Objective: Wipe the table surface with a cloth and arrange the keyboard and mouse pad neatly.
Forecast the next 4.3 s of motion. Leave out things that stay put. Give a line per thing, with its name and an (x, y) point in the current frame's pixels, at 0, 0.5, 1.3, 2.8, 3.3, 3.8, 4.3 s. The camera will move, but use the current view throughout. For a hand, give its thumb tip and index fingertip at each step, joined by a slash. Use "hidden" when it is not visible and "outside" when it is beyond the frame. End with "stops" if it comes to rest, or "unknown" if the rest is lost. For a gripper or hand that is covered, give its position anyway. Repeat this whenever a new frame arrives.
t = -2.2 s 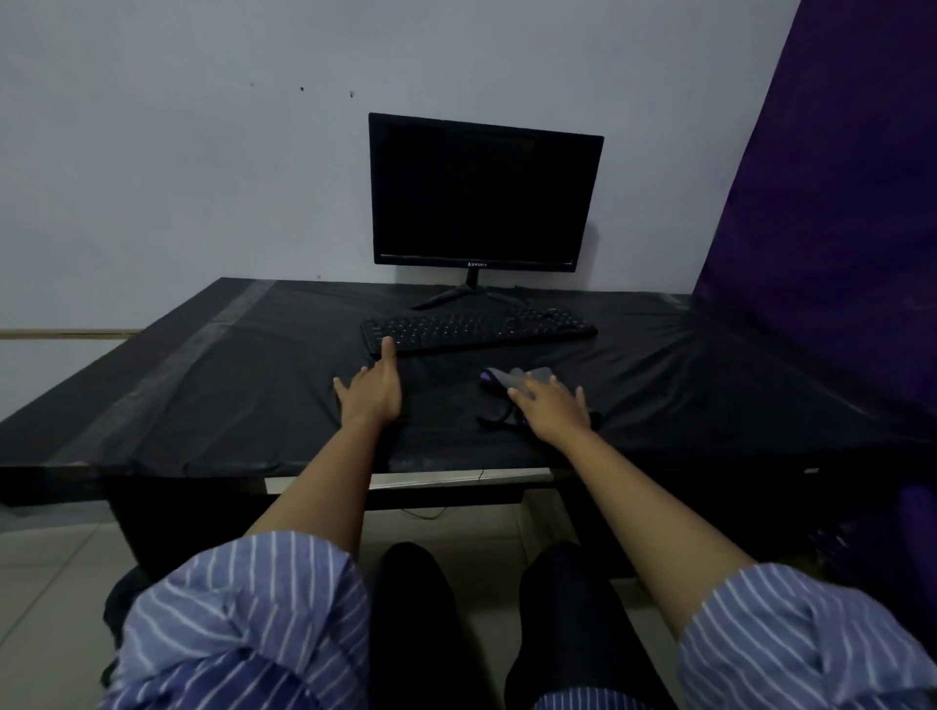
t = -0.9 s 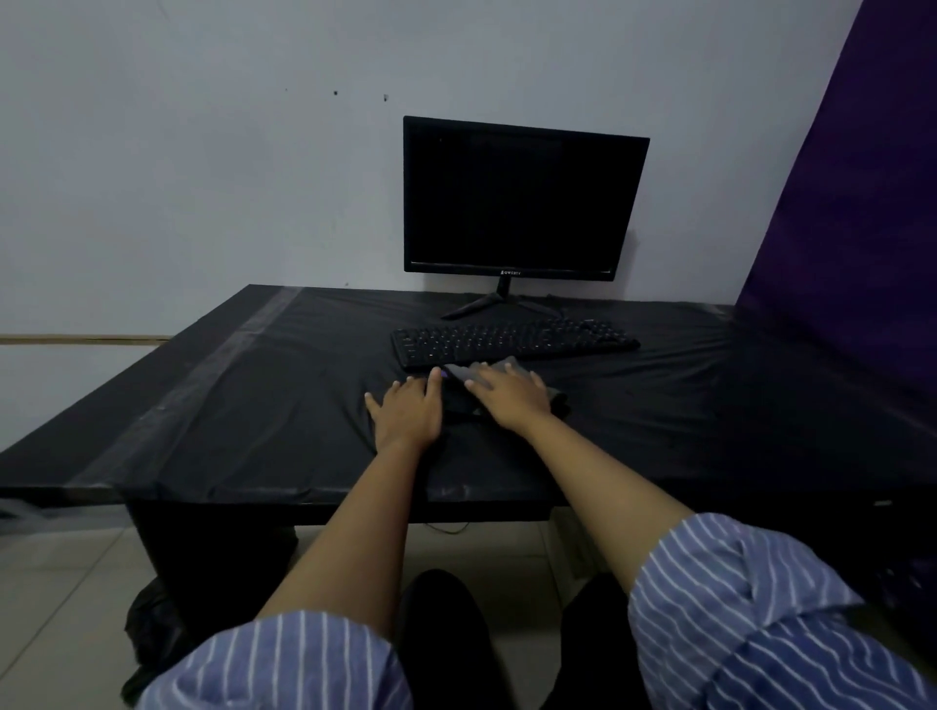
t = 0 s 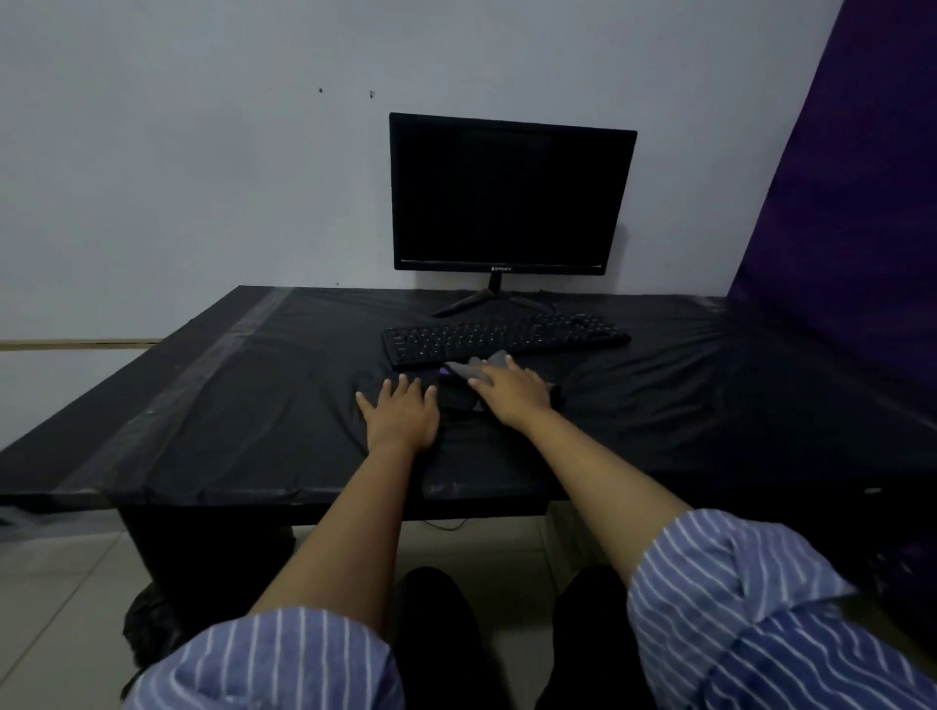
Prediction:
grey and purple cloth: (488, 382) (513, 414) (521, 433) (675, 412) (665, 408) (666, 398) (668, 406)
left hand: (430, 391)/(418, 378) (432, 388)/(422, 380) (493, 397)/(462, 428) (655, 353)/(622, 333) (723, 416)/(691, 380) (715, 385)/(692, 359) (716, 406)/(687, 373)
right hand: (474, 376)/(477, 360) (499, 414)/(494, 396) (536, 390)/(525, 388) (731, 368)/(734, 379) (761, 396)/(744, 386) stops

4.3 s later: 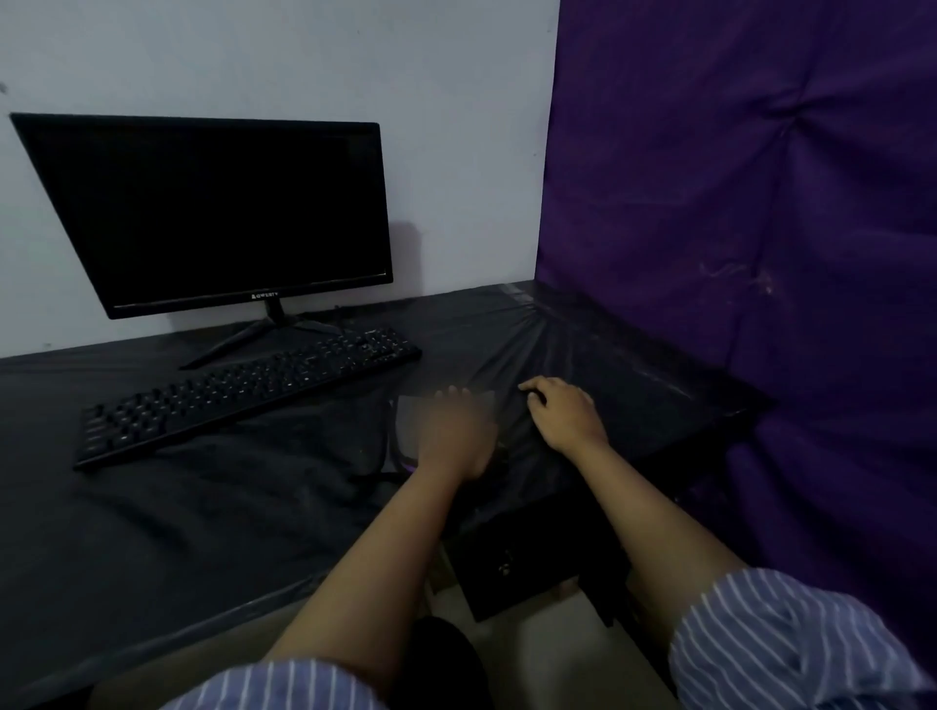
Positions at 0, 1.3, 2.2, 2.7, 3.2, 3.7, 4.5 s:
grey and purple cloth: (442, 430) (438, 380) (426, 379) (456, 374) (448, 369) (466, 372) (392, 385)
left hand: (487, 420)/(462, 387) (433, 339)/(434, 321) (458, 361)/(436, 349) (477, 367)/(466, 350) (472, 361)/(459, 348) (499, 366)/(488, 350) (417, 383)/(408, 363)
right hand: (533, 393)/(522, 388) (518, 366)/(519, 379) (525, 361)/(523, 365) (545, 341)/(523, 364) (539, 346)/(526, 361) (538, 363)/(541, 351) (546, 384)/(552, 364)

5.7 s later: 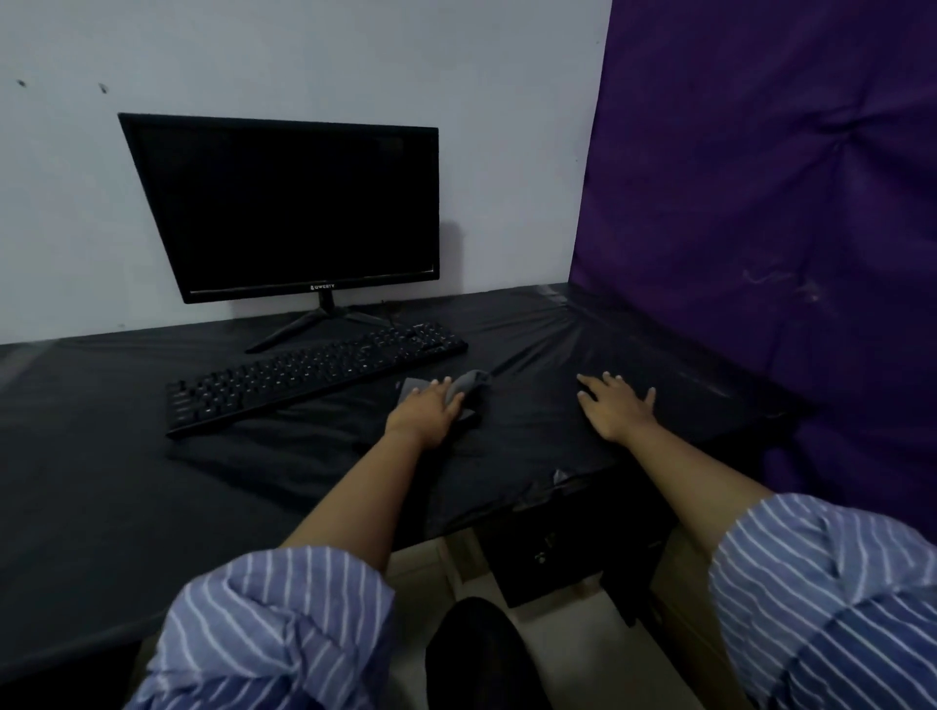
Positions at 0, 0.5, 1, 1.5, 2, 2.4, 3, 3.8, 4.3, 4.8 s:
grey and purple cloth: (438, 398) (395, 390) (460, 373) (449, 372) (419, 400) (521, 427) (505, 437) (443, 445) (544, 447) (552, 453)
left hand: (459, 398)/(446, 378) (421, 384)/(405, 368) (494, 364)/(480, 349) (475, 367)/(462, 355) (451, 391)/(438, 377) (564, 424)/(544, 405) (538, 434)/(519, 413) (471, 429)/(456, 415) (555, 425)/(544, 433) (511, 428)/(497, 412)
right hand: (583, 391)/(582, 376) (551, 377)/(550, 365) (558, 378)/(556, 364) (561, 375)/(556, 366) (575, 381)/(563, 383) (620, 406)/(610, 395) (609, 411)/(604, 398) (579, 407)/(572, 407) (576, 401)/(582, 424) (587, 436)/(600, 434)

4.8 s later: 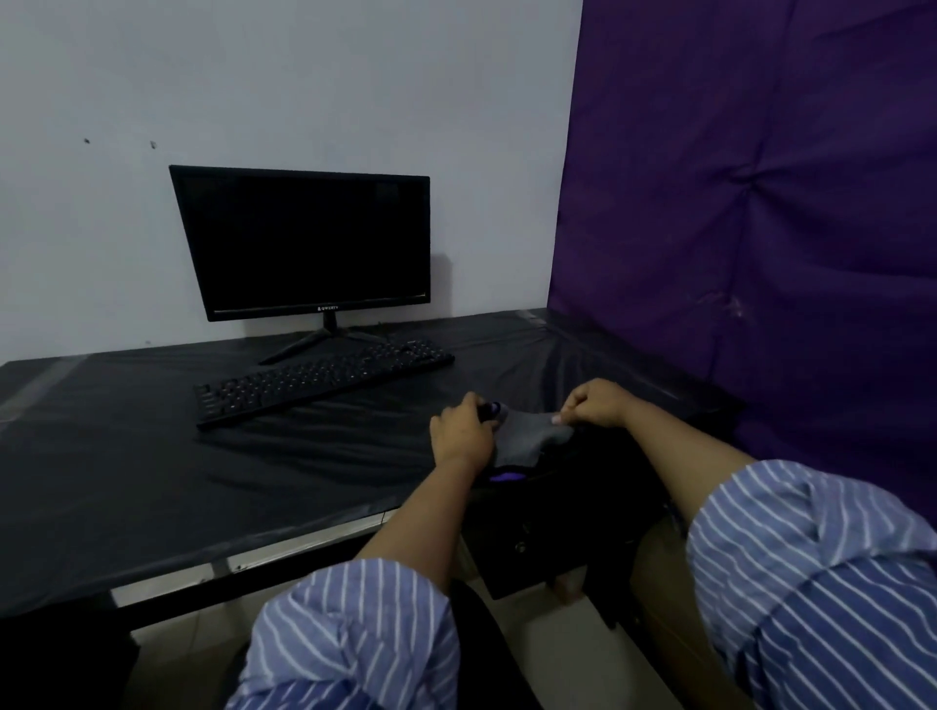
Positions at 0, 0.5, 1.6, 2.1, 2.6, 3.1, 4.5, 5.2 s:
grey and purple cloth: (523, 439) (541, 346) (506, 325) (495, 330) stops
left hand: (488, 417)/(477, 406) (508, 326)/(499, 323) (479, 314)/(472, 319) (470, 319)/(459, 323) (467, 326)/(454, 320) (490, 343)/(475, 326) (334, 355)/(318, 348) (285, 400)/(192, 386)
right hand: (551, 425)/(563, 423) (574, 320)/(584, 324) (518, 301)/(526, 304) (503, 313)/(509, 314) (503, 318)/(509, 317) (497, 329)/(503, 323) (419, 342)/(421, 338) (396, 360)/(432, 342)

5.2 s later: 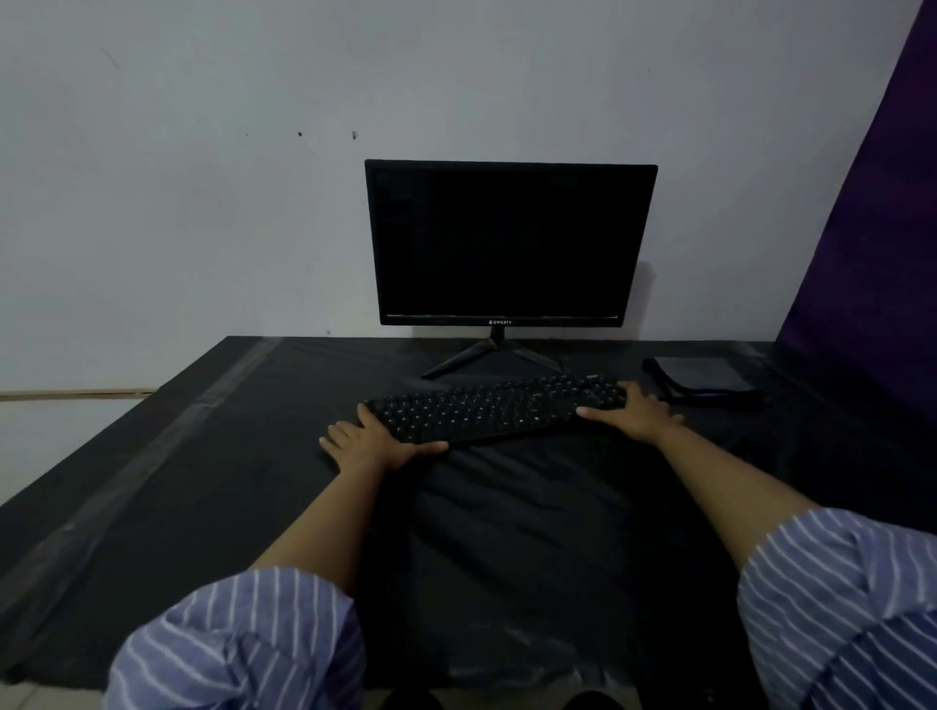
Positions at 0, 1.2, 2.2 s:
black keyboard: (498, 408) (507, 365) (499, 361)
left hand: (445, 443)/(356, 405) (441, 387)/(380, 343) (430, 378)/(377, 345)
right hand: (577, 410)/(622, 385) (571, 381)/(640, 367) (552, 367)/(611, 357)

